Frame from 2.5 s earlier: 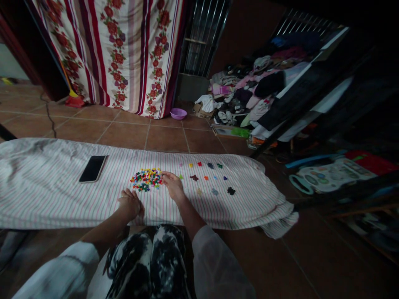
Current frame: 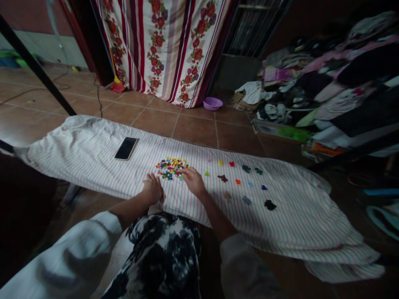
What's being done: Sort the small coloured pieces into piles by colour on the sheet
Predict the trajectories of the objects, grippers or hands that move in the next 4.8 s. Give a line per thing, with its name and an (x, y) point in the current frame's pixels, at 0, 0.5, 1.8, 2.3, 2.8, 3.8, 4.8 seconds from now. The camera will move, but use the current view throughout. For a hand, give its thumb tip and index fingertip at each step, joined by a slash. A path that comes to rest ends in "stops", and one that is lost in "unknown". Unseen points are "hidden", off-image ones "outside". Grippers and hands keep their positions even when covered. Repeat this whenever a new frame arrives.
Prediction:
small dark green piece: hidden hidden (186, 169) (229, 168) (251, 170) hidden hidden
right hand: (188, 171)/(183, 169) (172, 177)/(167, 176) (186, 170)/(186, 169) (229, 169)/(229, 167) (252, 172)/(250, 169) (253, 169)/(249, 165) (169, 174)/(164, 174)

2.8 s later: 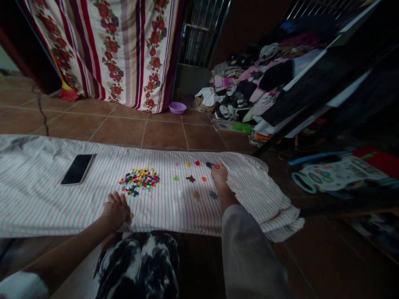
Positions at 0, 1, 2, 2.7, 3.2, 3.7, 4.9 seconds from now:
small dark green piece: hidden hidden hidden (136, 180) (183, 167) (216, 167) hidden
right hand: (214, 167)/(212, 165) (214, 165)/(211, 161) (135, 187)/(130, 188) (137, 182)/(138, 180) (181, 168)/(183, 168) (215, 169)/(214, 168) unknown

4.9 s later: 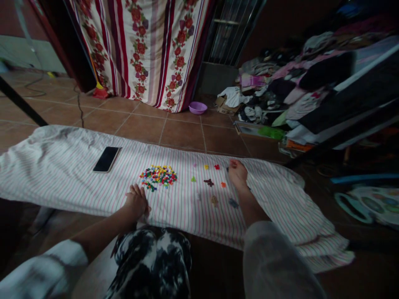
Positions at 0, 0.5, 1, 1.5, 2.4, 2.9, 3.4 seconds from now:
small dark green piece: hidden hidden hidden hidden hidden (159, 183) (169, 183)

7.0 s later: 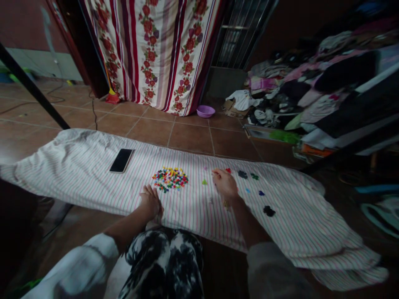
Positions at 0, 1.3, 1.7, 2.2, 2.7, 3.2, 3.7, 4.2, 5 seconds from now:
small dark green piece: hidden hidden (174, 175) (181, 176) (226, 174) (249, 176) (249, 175) hidden hidden
right hand: (216, 175)/(212, 172) (175, 176)/(175, 177) (175, 178)/(175, 179) (183, 180)/(180, 177) (227, 178)/(224, 175) (250, 180)/(247, 175) (249, 180)/(246, 174) (242, 173)/(241, 168) (168, 175)/(164, 174)

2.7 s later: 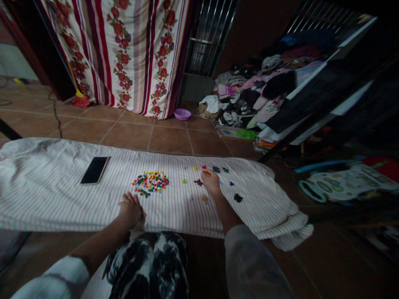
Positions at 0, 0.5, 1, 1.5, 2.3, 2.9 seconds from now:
small dark green piece: (203, 171) (222, 170) (221, 170) hidden hidden hidden
right hand: (203, 174)/(201, 172) (223, 174)/(221, 170) (222, 173)/(219, 169) (216, 168)/(214, 164) (149, 179)/(145, 179) (146, 178)/(144, 178)

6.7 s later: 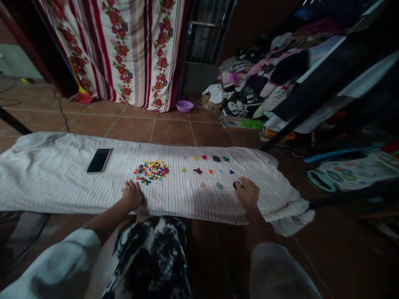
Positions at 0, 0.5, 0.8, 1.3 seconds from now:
right hand: (237, 182)/(238, 177) (172, 172)/(169, 171) (152, 171)/(151, 172) (152, 168)/(151, 169)

